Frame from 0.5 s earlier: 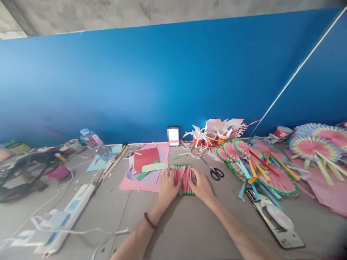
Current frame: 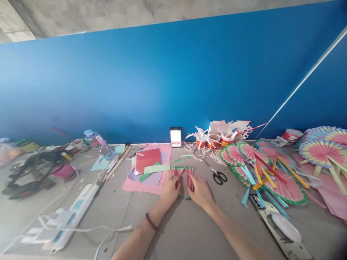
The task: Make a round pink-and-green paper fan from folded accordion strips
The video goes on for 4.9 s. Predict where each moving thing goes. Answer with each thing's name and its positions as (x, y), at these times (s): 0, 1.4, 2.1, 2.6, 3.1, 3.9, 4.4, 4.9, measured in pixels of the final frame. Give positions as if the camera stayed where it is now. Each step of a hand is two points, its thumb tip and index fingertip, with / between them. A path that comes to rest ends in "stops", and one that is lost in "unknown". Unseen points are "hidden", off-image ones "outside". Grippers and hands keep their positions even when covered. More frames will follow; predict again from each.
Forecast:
pink-and-green accordion paper strip: (178, 180) (179, 177) (181, 174) (185, 175) (188, 176) (188, 170) (188, 191) (189, 193)
pink-and-green accordion paper strip: (190, 182) (186, 194) (186, 194) (185, 194) (185, 197) (205, 209) (193, 194) (194, 197)
left hand: (177, 183)/(182, 178) (176, 187)/(181, 170) (181, 175)/(180, 162) (181, 177)/(187, 177) (188, 177)/(194, 175) (186, 176)/(193, 172) (190, 180)/(199, 176) (195, 182)/(197, 178)
right hand: (189, 185)/(187, 174) (194, 185)/(184, 181) (199, 185)/(189, 177) (195, 184)/(193, 185) (196, 185)/(194, 183) (200, 180)/(199, 178) (200, 175)/(201, 173) (201, 174)/(202, 172)

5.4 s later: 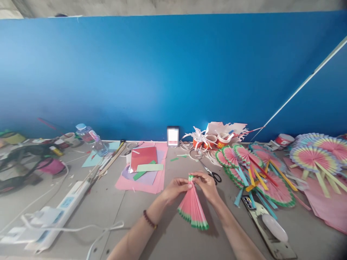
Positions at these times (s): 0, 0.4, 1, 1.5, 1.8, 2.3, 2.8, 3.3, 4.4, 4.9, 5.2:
pink-and-green accordion paper strip: (188, 201) (189, 201) (188, 180) (188, 183) (188, 183) (188, 182) (188, 183) (184, 188) (177, 189) (177, 194) (177, 178)
pink-and-green accordion paper strip: (197, 204) (199, 204) (193, 179) (192, 182) (193, 183) (193, 183) (193, 183) (191, 193) (186, 192) (186, 194) (186, 190)
left hand: (193, 186)/(193, 185) (193, 185)/(193, 186) (189, 182)/(189, 179) (189, 183)/(190, 181) (190, 184)/(190, 182) (189, 184)/(191, 181) (189, 184)/(191, 181) (189, 181)/(190, 180) (185, 173)/(187, 180) (191, 179)/(192, 190) (184, 167)/(186, 173)
right hand: (192, 179)/(191, 175) (192, 179)/(189, 175) (189, 183)/(188, 176) (188, 185)/(187, 180) (189, 186)/(187, 181) (189, 186)/(187, 181) (189, 185)/(187, 180) (194, 177)/(191, 173) (193, 174)/(191, 171) (191, 177)/(191, 182) (196, 169)/(193, 167)

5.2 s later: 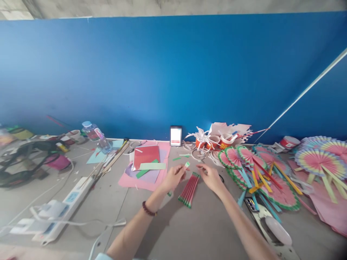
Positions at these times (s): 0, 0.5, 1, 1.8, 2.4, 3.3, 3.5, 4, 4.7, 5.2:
pink-and-green accordion paper strip: (180, 177) (171, 157) (175, 153) (182, 153) (181, 152) (179, 155) (181, 156) (182, 163) (187, 161) (187, 160)
roll of white double-sided tape: (198, 154) (197, 154) (185, 148) (188, 149) (188, 150) (192, 165) (196, 172) (196, 172) (197, 173) (199, 176)
left hand: (187, 166)/(189, 172) (176, 147)/(178, 151) (177, 149)/(182, 149) (183, 154)/(187, 150) (182, 150)/(185, 153) (177, 148)/(176, 149) (180, 150)/(178, 148) (181, 150)/(180, 151) stops
right hand: (199, 168)/(195, 166) (200, 157)/(198, 158) (192, 154)/(192, 153) (189, 155)/(186, 151) (188, 155)/(186, 148) (193, 155)/(196, 157) (186, 160)/(188, 161) (184, 159)/(185, 160) (185, 155)/(185, 159) (185, 158)/(186, 161)

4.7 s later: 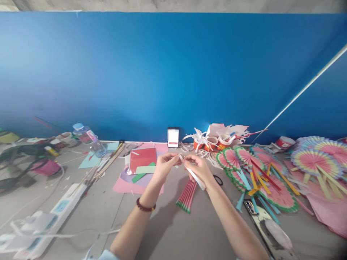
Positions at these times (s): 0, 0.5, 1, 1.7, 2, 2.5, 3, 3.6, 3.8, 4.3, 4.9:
roll of white double-sided tape: (196, 178) (198, 182) (199, 180) (199, 179) (199, 179) (199, 179) (199, 179) (194, 181) (191, 182) (192, 185) (192, 181)
left hand: (181, 156)/(181, 158) (180, 155)/(180, 156) (181, 156)/(183, 158) (182, 157)/(184, 160) (182, 157)/(184, 160) (183, 156)/(183, 159) (184, 159)/(182, 159) (178, 154)/(177, 157) (178, 154)/(177, 156) (180, 155)/(179, 158) (187, 165)/(186, 155)
right hand: (183, 159)/(184, 163) (183, 163)/(184, 165) (184, 159)/(185, 162) (185, 159)/(186, 161) (185, 159)/(186, 162) (185, 158)/(186, 162) (185, 159)/(186, 161) (184, 165)/(183, 168) (186, 165)/(183, 169) (184, 167)/(184, 172) (186, 163)/(185, 169)

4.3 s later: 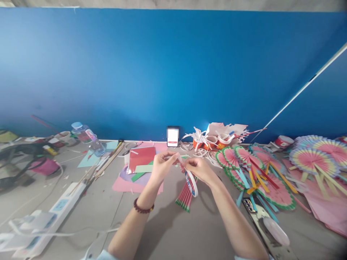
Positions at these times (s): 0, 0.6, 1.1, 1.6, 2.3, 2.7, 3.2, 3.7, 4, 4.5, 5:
pink-and-green accordion paper strip: (182, 164) (185, 162) (183, 162) (179, 161) (180, 161) (185, 161) (184, 160) (178, 156) (176, 153) stops
roll of white double-sided tape: (191, 183) (191, 180) (189, 179) (188, 180) (190, 180) (188, 177) (187, 176) (183, 175) (185, 176) (186, 174) (188, 177)
left hand: (179, 154)/(178, 157) (186, 163)/(185, 154) (182, 155)/(182, 158) (177, 152)/(177, 153) (178, 152)/(179, 158) (187, 161)/(184, 159) (185, 159)/(184, 157) (177, 153)/(178, 154) (174, 151)/(175, 152) (173, 150)/(173, 151) (176, 152)/(176, 154)
right hand: (183, 165)/(183, 171) (185, 162)/(185, 168) (183, 163)/(181, 166) (183, 164)/(180, 169) (182, 163)/(183, 171) (183, 161)/(181, 164) (184, 161)/(181, 164) (180, 162)/(178, 163) (178, 162)/(177, 165) (177, 161)/(177, 167) (179, 161)/(179, 169)

